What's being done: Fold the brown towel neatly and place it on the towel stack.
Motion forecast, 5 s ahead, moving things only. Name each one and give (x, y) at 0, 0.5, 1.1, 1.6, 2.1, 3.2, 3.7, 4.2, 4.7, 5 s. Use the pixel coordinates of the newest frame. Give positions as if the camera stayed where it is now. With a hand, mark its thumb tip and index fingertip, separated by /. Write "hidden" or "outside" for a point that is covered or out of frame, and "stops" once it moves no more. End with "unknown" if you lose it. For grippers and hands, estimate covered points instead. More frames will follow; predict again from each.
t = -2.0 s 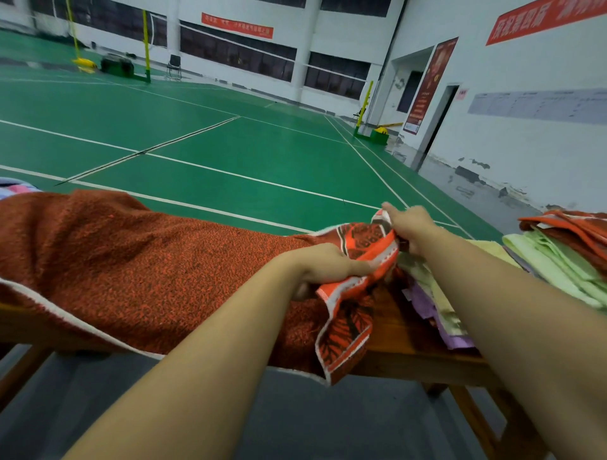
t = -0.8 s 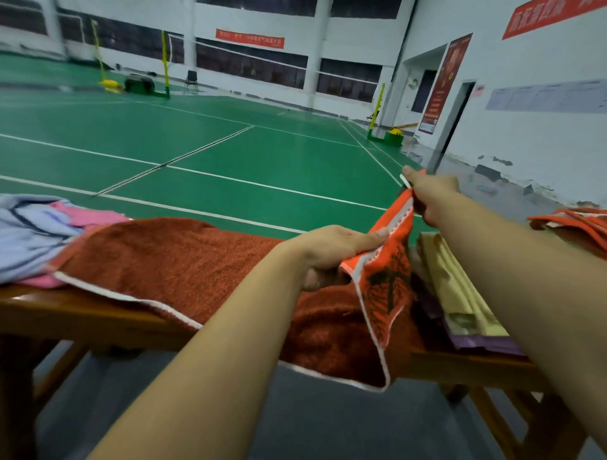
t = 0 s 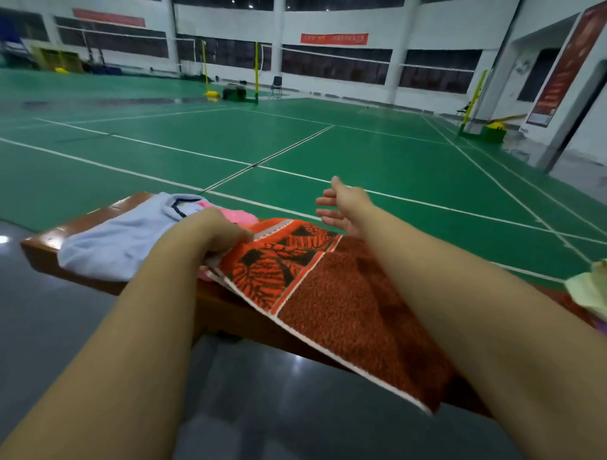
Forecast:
brown towel with orange patterned border: (327, 294) (342, 298) (353, 295) (401, 263) (462, 232) (434, 307) (480, 298) (490, 314) (434, 297) (443, 297)
left hand: (256, 235)/(227, 235) (283, 222)/(258, 223) (301, 200)/(282, 205) (325, 189)/(316, 174) (366, 146)/(349, 121) (432, 296)/(420, 271) (475, 300)/(459, 273) (430, 218)/(431, 242) (375, 219)/(359, 244) (417, 260)/(370, 264)
right hand: (333, 180)/(320, 197) (415, 262)/(431, 284) (451, 271)/(456, 294) (540, 251)/(526, 245) (585, 238)/outside (524, 324)/(518, 317) (587, 274)/(572, 257) (557, 236)/(539, 216) (468, 242)/(455, 235) (477, 279)/(502, 308)

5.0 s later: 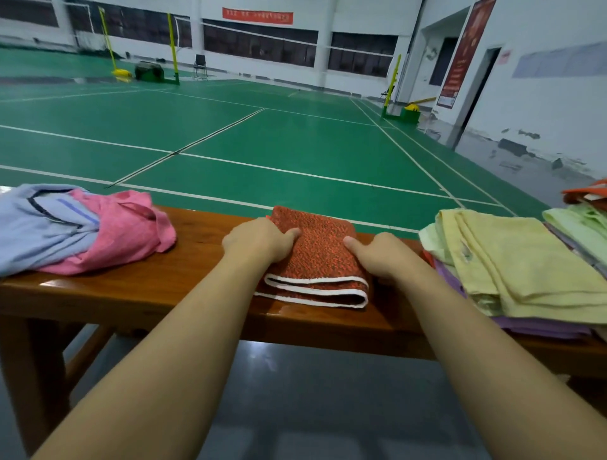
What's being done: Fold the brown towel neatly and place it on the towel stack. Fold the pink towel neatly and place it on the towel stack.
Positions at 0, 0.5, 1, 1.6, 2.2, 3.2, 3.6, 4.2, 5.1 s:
brown towel with orange patterned border: (316, 256) (343, 234) (509, 218) (533, 244) (508, 235) stops
pink towel: (125, 228) (125, 228) (125, 228) hidden hidden (137, 218) (160, 233) (282, 244) (290, 258)
left hand: (298, 227)/(262, 237) (323, 208)/(319, 227) (468, 215)/(433, 206) (510, 236)/(493, 216) (455, 200)/(436, 181) (159, 218)/(148, 212) (257, 202)/(255, 229) (295, 205)/(296, 214) (258, 238)/(243, 238)
right hand: (345, 237)/(367, 259) (376, 207)/(383, 211) (533, 190)/(542, 200) (519, 225)/(507, 220) (498, 199)/(492, 187) (276, 213)/(279, 197) (281, 215)/(279, 221) (355, 202)/(345, 211) (315, 238)/(321, 233)

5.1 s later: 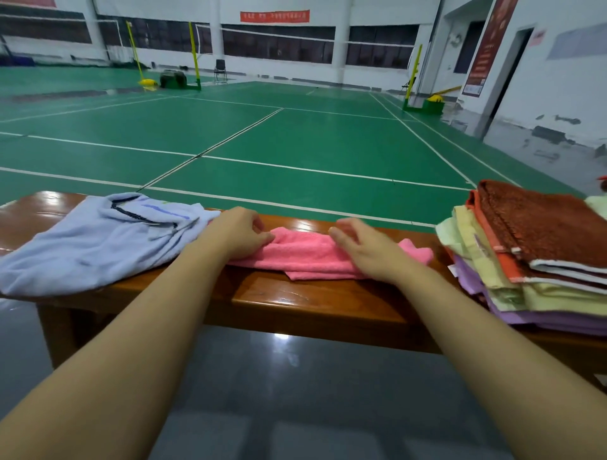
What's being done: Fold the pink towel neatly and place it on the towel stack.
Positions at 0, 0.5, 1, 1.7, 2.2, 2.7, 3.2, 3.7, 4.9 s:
pink towel: (305, 253) (286, 247) (294, 223) (298, 188) (310, 144) (274, 168) (265, 243) (294, 279) (224, 265)
left hand: (274, 234)/(260, 235) (203, 216)/(183, 222) (182, 178)/(159, 179) (194, 110)/(186, 138) (197, 40)/(187, 79) (150, 121)/(142, 148) (115, 216)/(110, 242) (244, 248)/(211, 257) (382, 261)/(396, 256)
right hand: (329, 233)/(336, 229) (348, 245)/(372, 249) (378, 200)/(398, 215) (431, 118)/(433, 142) (461, 61)/(462, 104) (400, 141)/(413, 167) (384, 279)/(424, 289) (407, 215)/(414, 233) (397, 197)/(408, 200)

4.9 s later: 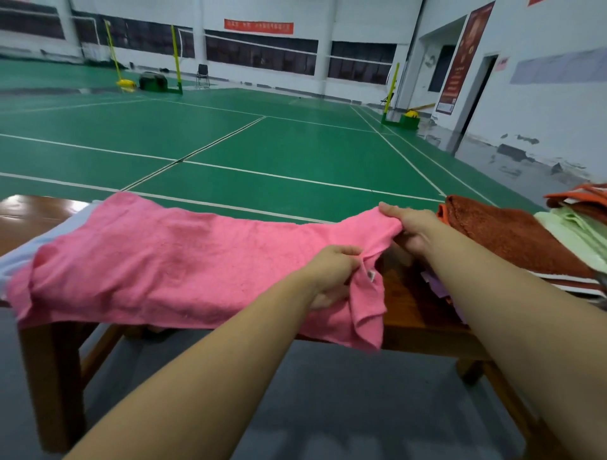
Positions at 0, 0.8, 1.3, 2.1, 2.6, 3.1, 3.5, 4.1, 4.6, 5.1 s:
pink towel: (213, 270) (224, 267) (229, 264) (170, 285) (198, 274) (202, 275) (240, 255) (311, 208) (303, 270) (311, 272)
left hand: (362, 266)/(374, 262) (391, 220)/(392, 255) (342, 219)/(343, 255) (77, 241)/(72, 250) (105, 219)/(95, 228) (122, 191)/(118, 204) (150, 167)/(148, 162) (238, 164)/(232, 114) (237, 228)/(221, 203) (300, 257)/(296, 239)
right hand: (375, 208)/(385, 211) (405, 184)/(427, 179) (365, 178)/(380, 172) (115, 168)/(142, 172) (274, 212)/(275, 225) (283, 239)/(289, 256) (333, 200)/(334, 200) (382, 200)/(413, 163) (366, 255)/(382, 231) (374, 264)/(372, 263)

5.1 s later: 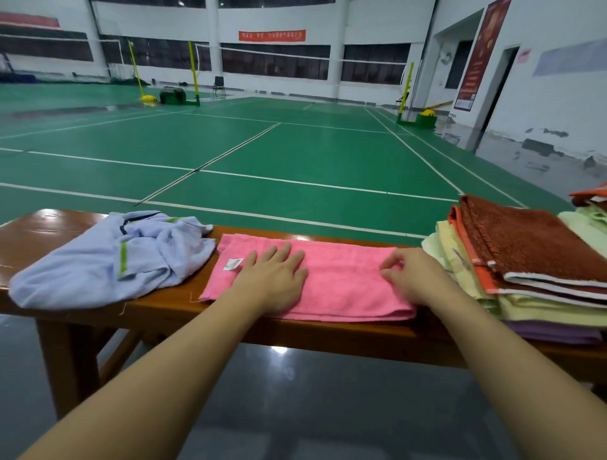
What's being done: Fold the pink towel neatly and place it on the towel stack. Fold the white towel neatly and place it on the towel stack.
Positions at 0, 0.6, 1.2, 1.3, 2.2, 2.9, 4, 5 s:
pink towel: (318, 280) (365, 272) (310, 277) (306, 279) (325, 254) (469, 224) (551, 238) (509, 241)
white towel with green stripe: (114, 261) (114, 261) (114, 261) (114, 261) (114, 261) (114, 261) hidden (88, 265)
left hand: (305, 265)/(302, 246) (354, 261)/(349, 242) (255, 223)/(258, 232) (252, 220)/(255, 235) (305, 226)/(281, 225) (412, 199)/(416, 184) (514, 228)/(495, 207) (207, 242)/(166, 226)
right hand: (383, 271)/(380, 270) (435, 223)/(427, 215) (289, 221)/(291, 211) (281, 215)/(279, 211) (350, 230)/(359, 236) (474, 195)/(477, 177) (538, 213)/(533, 211) (287, 235)/(295, 224)

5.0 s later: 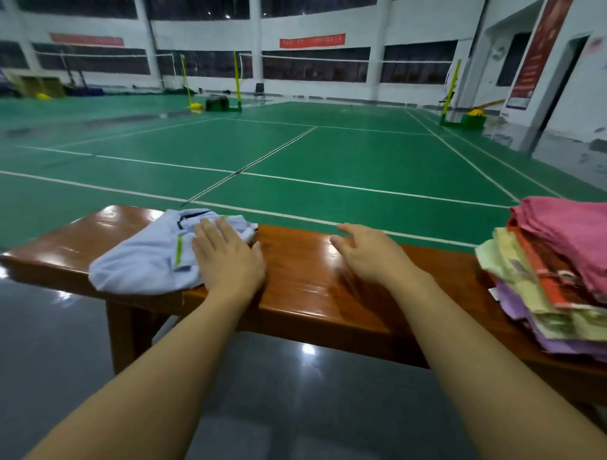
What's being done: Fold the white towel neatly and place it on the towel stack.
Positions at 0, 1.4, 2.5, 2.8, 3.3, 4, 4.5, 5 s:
white towel with green stripe: (161, 254) (346, 267) (354, 271) (362, 268) (346, 267) (319, 242) (309, 248) (309, 167)
left hand: (254, 240)/(217, 223) (317, 244)/(296, 246) (329, 209)/(292, 239) (382, 199)/(373, 228) (350, 208)/(342, 221) (277, 151)/(298, 160) (211, 153)/(230, 160) (182, 90)/(181, 95)
right hand: (331, 236)/(339, 225) (403, 241)/(426, 272) (405, 217)/(400, 243) (396, 204)/(374, 216) (376, 239)/(375, 254) (372, 235)/(363, 245) (384, 260)/(404, 281) (409, 121)/(441, 140)

